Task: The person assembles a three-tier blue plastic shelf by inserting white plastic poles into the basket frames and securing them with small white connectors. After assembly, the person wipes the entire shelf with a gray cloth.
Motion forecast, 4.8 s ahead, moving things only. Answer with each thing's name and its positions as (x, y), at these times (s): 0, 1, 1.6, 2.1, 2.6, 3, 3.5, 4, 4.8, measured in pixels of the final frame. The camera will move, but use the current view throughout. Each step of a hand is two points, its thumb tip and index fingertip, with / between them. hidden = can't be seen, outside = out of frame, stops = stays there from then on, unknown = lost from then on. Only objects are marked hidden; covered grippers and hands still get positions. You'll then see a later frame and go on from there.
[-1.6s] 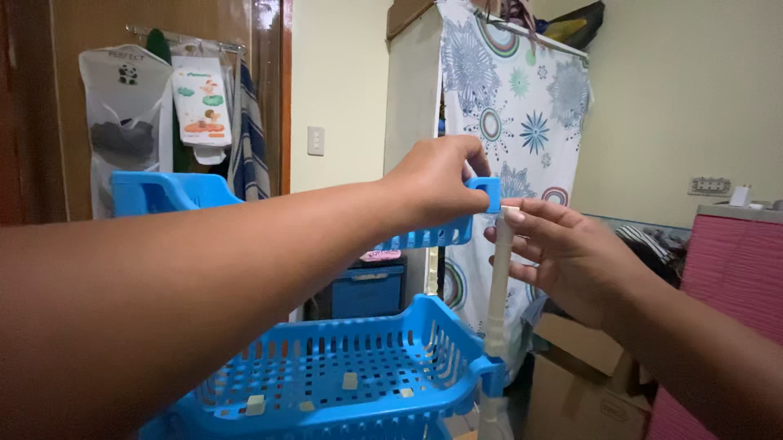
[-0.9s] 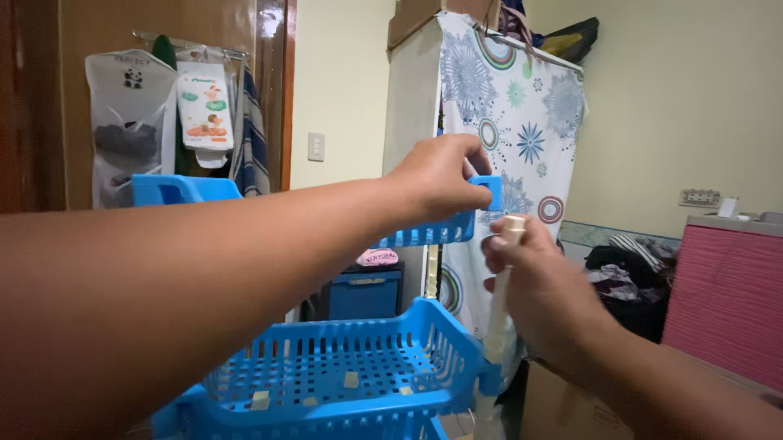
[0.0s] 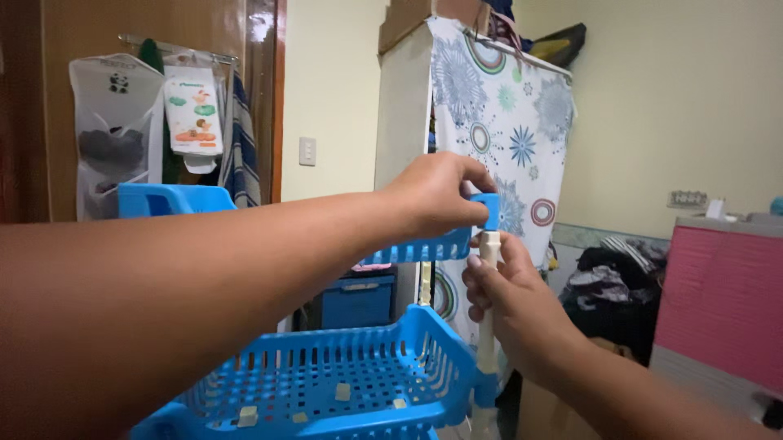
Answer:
blue plastic basket tray: (312, 229) (315, 233) (315, 237) (314, 238) (316, 242) (311, 236) (360, 245) (333, 257) (312, 251)
white plastic pole: (488, 303) (488, 304) (491, 306) (493, 306) (488, 307) (480, 308) (505, 295) stops
white plastic pole: (425, 281) (425, 281) (425, 281) (425, 281) (425, 281) (425, 281) (425, 281) (423, 269) (428, 263)
left hand: (482, 218)/(489, 193) (488, 239)/(499, 195) (485, 236)/(491, 198) (484, 236)/(491, 199) (479, 239)/(493, 201) (483, 241)/(495, 200) (464, 147)/(442, 168) (426, 194)/(412, 213) (407, 190)/(396, 203)
right hand: (473, 260)/(472, 247) (491, 247)/(481, 256) (493, 245)/(480, 251) (492, 242)/(482, 252) (489, 247)/(476, 258) (493, 262)/(482, 265) (490, 233)/(470, 236) (427, 228)/(408, 230) (426, 225)/(413, 237)

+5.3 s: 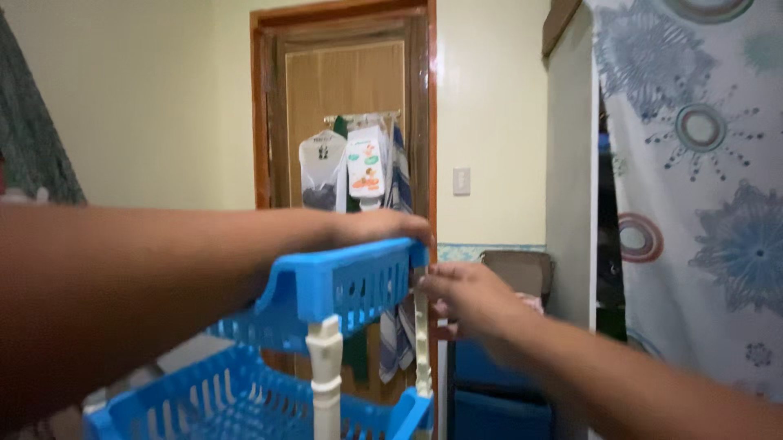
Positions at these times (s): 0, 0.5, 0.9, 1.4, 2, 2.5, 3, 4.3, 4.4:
blue plastic basket tray: (312, 297) (297, 286) (293, 287) (304, 294) (228, 315) (233, 308) (217, 288) (206, 286) (203, 288)
white plastic pole: (325, 397) (325, 397) (325, 397) (325, 397) (325, 397) (325, 397) (326, 404) (349, 388) (349, 390)
white plastic pole: (422, 332) (421, 333) (421, 332) (423, 339) (397, 336) stops
left hand: (425, 236)/(430, 251) (419, 242)/(424, 250) (413, 247)/(414, 255) (419, 255)/(424, 261) (331, 176)/(316, 248) (313, 202)/(315, 249) (368, 235)/(360, 261) (363, 255)/(366, 225) (354, 284)/(375, 216)
right hand: (423, 281)/(415, 293) (418, 281)/(415, 303) (415, 282)/(415, 309) (418, 285)/(415, 305) (285, 373)/(285, 417) (309, 336)/(278, 355) (348, 304)/(308, 359) (365, 302)/(369, 276) (362, 311)/(373, 282)

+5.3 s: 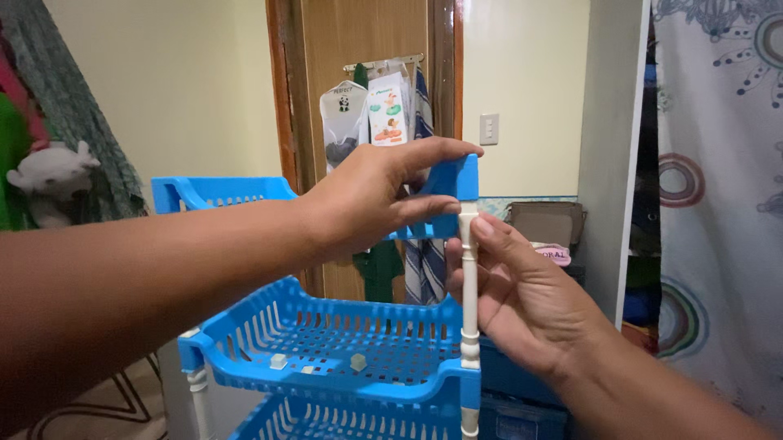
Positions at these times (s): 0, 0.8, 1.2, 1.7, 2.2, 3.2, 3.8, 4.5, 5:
blue plastic basket tray: (318, 205) (327, 215) (334, 217) (321, 212) (317, 218) (323, 199) (343, 223) (344, 224) (342, 217)
white plastic pole: (470, 287) (495, 288) (495, 288) (481, 275) (482, 274) (485, 265) (519, 308) stops
white plastic pole: hidden hidden (291, 261) (291, 261) (291, 261) (291, 261) (291, 261) (310, 262) (310, 259)
left hand: (459, 209)/(480, 150) (498, 255)/(478, 155) (496, 244)/(470, 254) (480, 220)/(495, 232) (483, 216)/(497, 241) (486, 226)/(479, 221) (126, 157)/(136, 163) (290, 232)/(304, 228) (281, 213)/(306, 219)
right hand: (485, 225)/(476, 220) (513, 147)/(497, 162) (489, 136)/(471, 173) (484, 140)/(457, 162) (480, 147)/(461, 167) (475, 166)/(460, 165) (304, 122)/(309, 140) (248, 175)/(278, 194) (260, 179)/(284, 194)

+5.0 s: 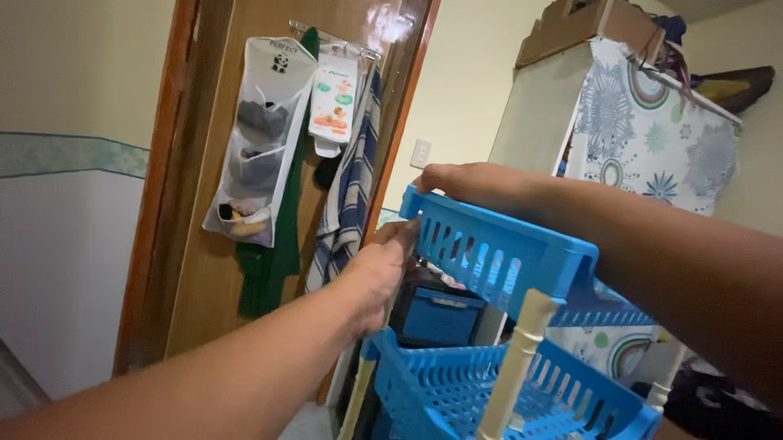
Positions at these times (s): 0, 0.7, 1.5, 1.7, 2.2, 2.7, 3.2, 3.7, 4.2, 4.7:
blue plastic basket tray: (538, 263) (538, 258) (547, 262) (540, 253) (545, 253) (543, 261) (544, 267) (545, 265) (548, 278) (574, 278)
left hand: (413, 227)/(434, 240) (403, 224)/(414, 224) (412, 230)/(419, 240) (407, 232)/(405, 234) (412, 232)/(401, 229) (411, 237)/(399, 233) (421, 235)/(412, 241) (406, 191)/(412, 204) (449, 176)/(454, 188) (445, 205)/(446, 212)
right hand: (425, 183)/(416, 202) (423, 185)/(425, 213) (419, 186)/(414, 203) (422, 174)/(419, 192) (418, 179)/(411, 195) (403, 193)/(399, 214) (423, 201)/(405, 207) (483, 154)/(479, 168) (618, 237)/(647, 241) outside/(604, 420)

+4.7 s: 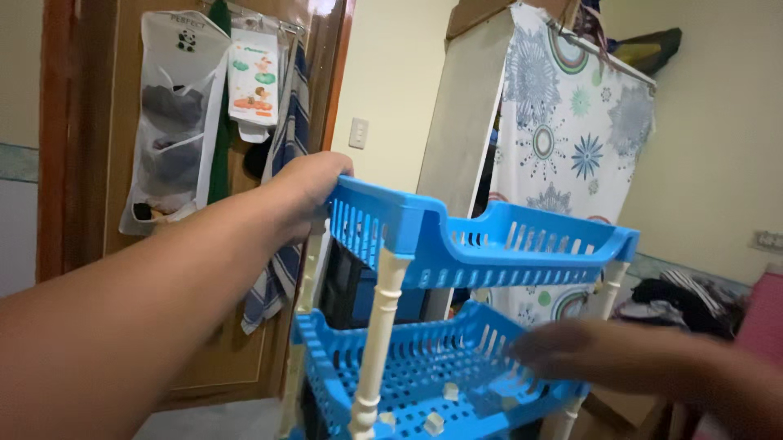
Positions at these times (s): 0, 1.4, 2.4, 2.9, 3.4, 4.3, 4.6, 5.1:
blue plastic basket tray: (477, 238) (452, 261) (447, 257) (437, 256) (481, 248) stops
small white connector cap: (450, 391) (341, 151) (313, 177) (317, 182) (323, 189) (323, 170) stops
left hand: (348, 177)/(350, 184) (326, 136)/(318, 153) (301, 189)/(311, 194) (314, 180)/(321, 190) (318, 185)/(318, 197) (428, 383)/(423, 361) (383, 401)/(376, 392) (421, 388)/(406, 386)
right hand: (536, 381)/(513, 365) (345, 156)/(336, 159) (322, 182)/(313, 175) (351, 181)/(326, 179) (447, 179)/(424, 197) (418, 377)/(416, 371) (452, 354)/(459, 352) (452, 376)/(457, 371)

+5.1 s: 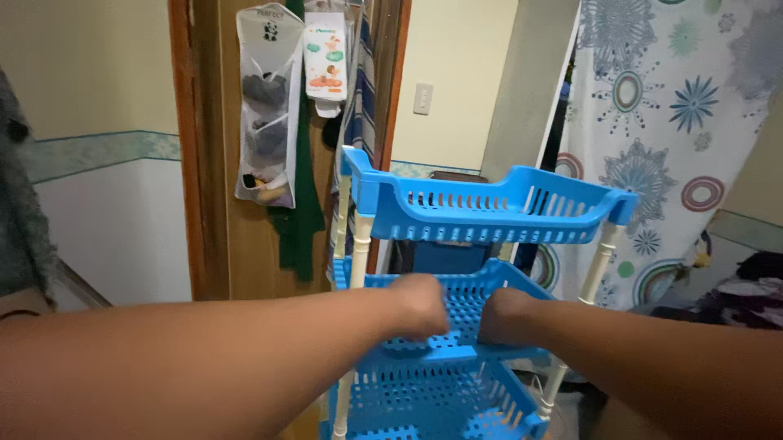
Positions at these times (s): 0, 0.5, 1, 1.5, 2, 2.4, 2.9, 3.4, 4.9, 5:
small white connector cap: hidden (430, 146) (444, 115) (491, 109) (510, 156) (536, 162) (535, 154) (525, 159) hidden hidden
small white connector cap: hidden (463, 280) (500, 203) (534, 133) hidden hidden hidden hidden (648, 145) (643, 146)
left hand: (437, 333)/(427, 331) (435, 141)/(442, 144) (446, 107)/(446, 112) (499, 117)/(503, 117) (460, 153)/(457, 154) (508, 150)/(500, 154) (515, 161)/(520, 161) (511, 171)/(511, 167) (627, 146)/(617, 141) (628, 146)/(620, 142)
right hand: (479, 334)/(488, 332) (463, 267)/(462, 276) (475, 89)/(466, 114) (509, 111)/(508, 123) (521, 153)/(518, 159) (541, 164)/(533, 166) (543, 153)/(535, 158) (550, 162)/(534, 166) (652, 132)/(647, 148) (649, 135)/(645, 151)

